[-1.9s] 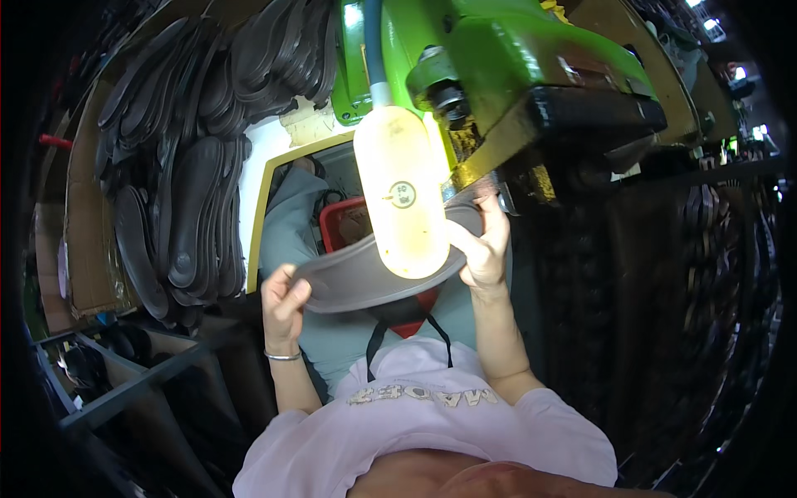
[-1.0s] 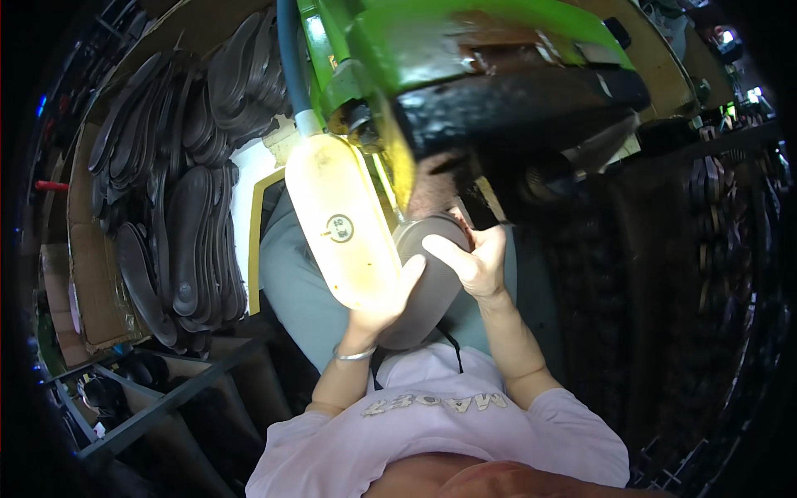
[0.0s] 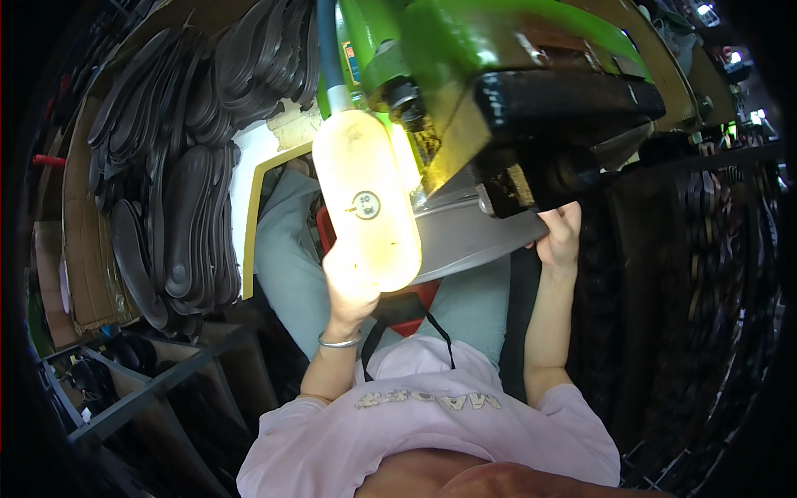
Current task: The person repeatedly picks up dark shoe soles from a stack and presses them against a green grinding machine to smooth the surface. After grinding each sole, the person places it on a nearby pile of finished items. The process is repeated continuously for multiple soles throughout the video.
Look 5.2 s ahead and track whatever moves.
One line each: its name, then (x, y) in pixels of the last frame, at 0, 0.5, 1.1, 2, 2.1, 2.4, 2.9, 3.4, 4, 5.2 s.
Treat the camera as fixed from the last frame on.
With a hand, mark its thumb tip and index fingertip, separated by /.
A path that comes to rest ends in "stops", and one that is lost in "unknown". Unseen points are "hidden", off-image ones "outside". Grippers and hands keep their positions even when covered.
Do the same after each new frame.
dark grey shoe sole: (451, 240) (368, 269) (532, 179) (553, 72) stops
dark grey shoe sole: hidden hidden (460, 15) (454, 29) (460, 34) (546, 127) (436, 269) (457, 272) (458, 235) (474, 266)
left hand: (394, 256)/(379, 223) (313, 288)/(304, 286) (414, 281)/(403, 257) (384, 262)/(386, 257) (385, 264)/(387, 258) (402, 277)/(403, 270) (426, 259)/(420, 242) (434, 246)/(428, 235) (405, 245)/(395, 220) (423, 252)/(415, 227)
right hand: (540, 197)/(532, 179) (437, 229)/(441, 193) (597, 162)/(603, 144) (429, 45)/(459, 36) (440, 50)/(467, 41) (503, 159)/(561, 129) (471, 299)/(468, 233) (459, 334)/(456, 309) (546, 205)/(548, 184) (525, 298)/(528, 283)

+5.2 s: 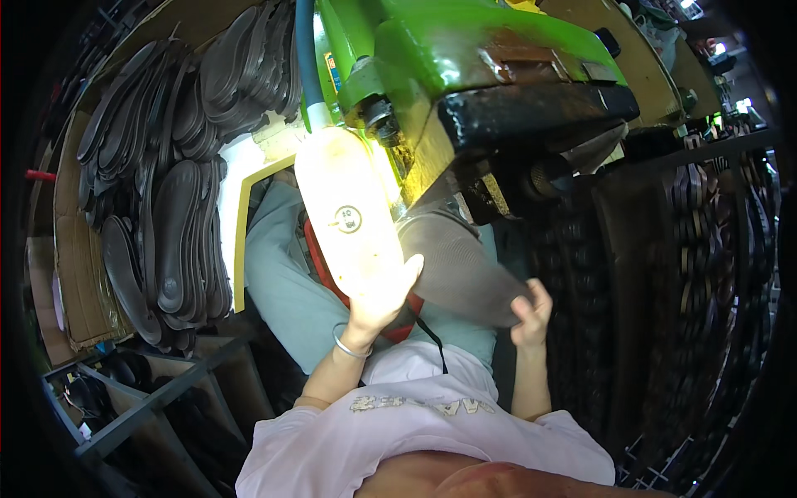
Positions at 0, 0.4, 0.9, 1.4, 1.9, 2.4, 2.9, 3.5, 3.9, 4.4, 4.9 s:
dark grey shoe sole: (461, 270) (452, 241) (365, 273) (432, 241) (434, 243) (396, 275) (543, 193) (573, 101) (573, 101) (573, 101) hidden
dark grey shoe sole: (454, 53) (454, 53) (454, 53) (454, 53) (454, 53) (454, 53) (454, 53) (454, 53) (464, 74) (481, 278) (439, 277)
left hand: (410, 259)/(401, 234) (401, 250)/(393, 225) (299, 286)/(293, 271) (381, 274)/(375, 260) (365, 244)/(365, 233) (365, 313)/(366, 301) (372, 273)/(365, 249) (394, 276)/(397, 270) (369, 275)/(373, 268) (451, 278)/(440, 246) (417, 245)/(410, 233)
right hand: (514, 300)/(517, 284) (542, 178)/(536, 167) (435, 226)/(432, 206) (507, 198)/(505, 190) (515, 174)/(511, 167) (405, 230)/(430, 216) (604, 175)/(616, 163) (511, 113)/(537, 114) (461, 115)/(480, 107) (462, 262)/(474, 231) (440, 338)/(435, 319)

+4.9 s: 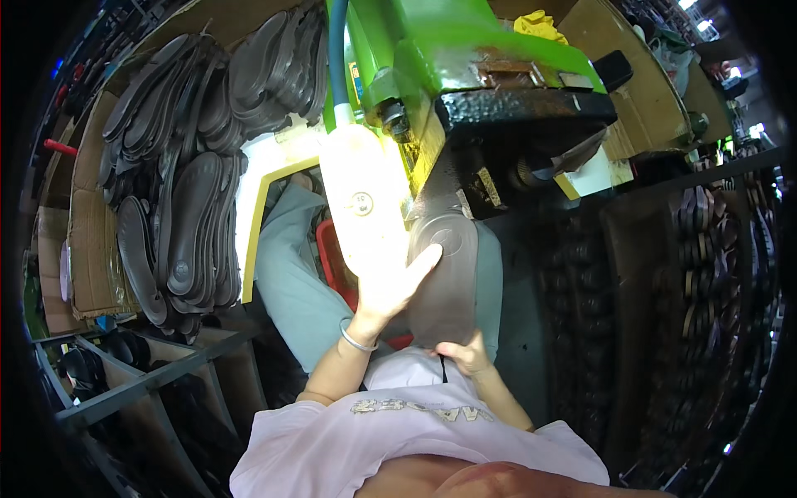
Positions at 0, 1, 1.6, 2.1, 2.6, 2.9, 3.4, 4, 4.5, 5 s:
dark grey shoe sole: (442, 281) (401, 249) (393, 282) (449, 285) (458, 250) (391, 254) (456, 237) (371, 270) (451, 243) (431, 247)
left hand: (423, 252)/(417, 240) (351, 265)/(345, 244) (359, 314)/(358, 295) (426, 257)/(424, 249) (404, 270)/(390, 237) (345, 272)/(334, 248) (428, 249)/(424, 234) (319, 278)/(323, 273) (417, 240)/(411, 231) (397, 249)/(394, 238)
right hand: (441, 347)/(436, 328) (507, 211)/(505, 178) (436, 238)/(442, 202) (446, 350)/(445, 330) (545, 239)/(537, 226) (490, 222)/(488, 194) (567, 196)/(563, 182) (467, 225)/(463, 202) (552, 188)/(546, 177) (538, 206)/(536, 188)

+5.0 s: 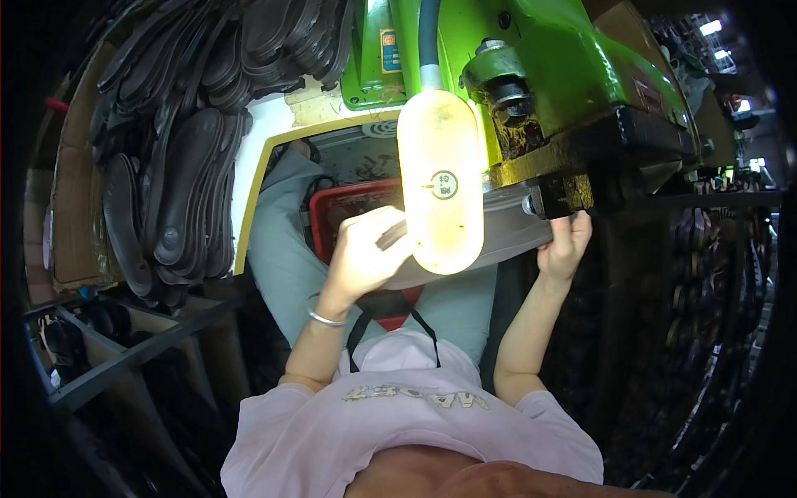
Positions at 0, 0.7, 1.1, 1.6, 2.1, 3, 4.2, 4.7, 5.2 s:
dark grey shoe sole: (473, 237) (391, 258) (413, 273) (478, 222) (409, 260) (573, 95) hidden hidden hidden
dark grey shoe sole: (187, 184) (187, 184) (187, 184) (187, 184) (187, 184) (187, 184) (365, 248) (450, 268) (465, 236)
left hand: (416, 230)/(412, 219) (332, 246)/(330, 256) (388, 287)/(382, 282) (430, 228)/(419, 208) (359, 257)/(351, 260) (198, 226)/(173, 208) (331, 256)/(313, 232) (445, 227)/(441, 218) (399, 237)/(395, 212)
right hand: (558, 204)/(556, 186) (475, 216)/(476, 195) (451, 224)/(459, 202) (542, 206)/(536, 197) (450, 221)/(462, 213) (571, 111)/(585, 118) (421, 269)/(414, 239) (430, 328)/(432, 292) (540, 227)/(546, 203)

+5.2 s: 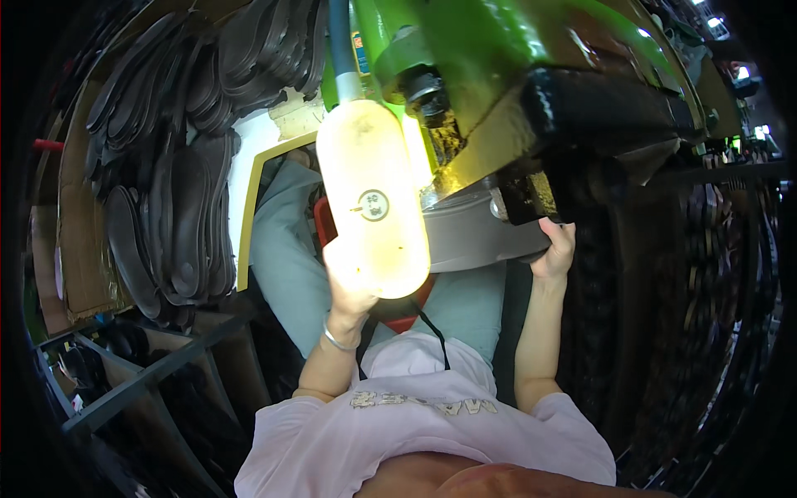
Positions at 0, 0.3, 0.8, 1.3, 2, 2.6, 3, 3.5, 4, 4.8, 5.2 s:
dark grey shoe sole: (458, 237) (399, 255) (443, 258) (493, 255) (382, 254) (469, 232) (429, 235) (428, 245) (373, 285) (371, 267) (397, 279)
left hand: (390, 244)/(384, 219) (323, 283)/(321, 264) (426, 231)/(422, 210) (433, 248)/(429, 223) (316, 256)/(308, 241) (409, 229)/(407, 221) (378, 243)/(366, 232) (380, 230)/(375, 227) (333, 292)/(327, 296) (367, 238)/(352, 230) (397, 257)/(387, 235)
right hand: (541, 220)/(545, 193) (483, 223)/(493, 190) (439, 249)/(457, 217) (558, 273)/(566, 252) (490, 204)/(488, 176) (564, 163)/(564, 151) (539, 189)/(541, 171) (526, 178)/(527, 158) (430, 221)/(436, 206) (441, 226)/(447, 208) (414, 264)/(429, 242)

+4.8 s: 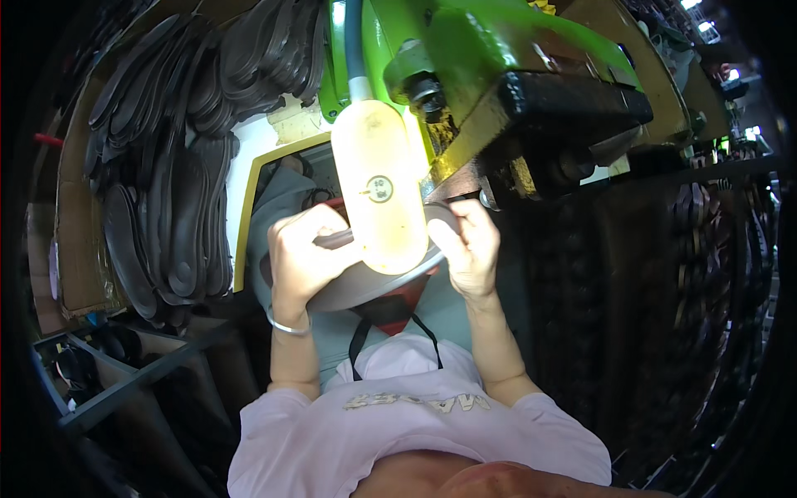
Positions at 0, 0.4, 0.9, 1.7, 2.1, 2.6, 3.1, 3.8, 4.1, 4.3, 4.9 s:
dark grey shoe sole: (367, 264) (392, 276) (454, 263) (383, 248) (429, 234) (588, 109) hidden hidden hidden hidden hidden
dark grey shoe sole: (183, 222) (183, 222) (183, 222) (183, 222) (183, 222) (183, 222) (180, 239) (462, 257) (448, 268) (482, 251) (392, 245)
left hand: (364, 236)/(349, 227) (392, 255)/(382, 234) (423, 227)/(419, 214) (306, 268)/(295, 252) (358, 268)/(346, 247) (207, 249)/(179, 241) (217, 276)/(187, 270) (446, 239)/(439, 228) (425, 238)/(420, 223) (424, 236)/(418, 216) (321, 246)/(321, 233)
right hand: (435, 225)/(440, 208) (409, 262)/(423, 241) (485, 311)/(486, 293) (460, 221)/(471, 205) (465, 234)/(481, 210) (598, 117)/(597, 120) (515, 182)/(525, 173) (450, 314)/(452, 286) (457, 321)/(462, 287) (530, 267)/(541, 236) (484, 209)/(487, 173)

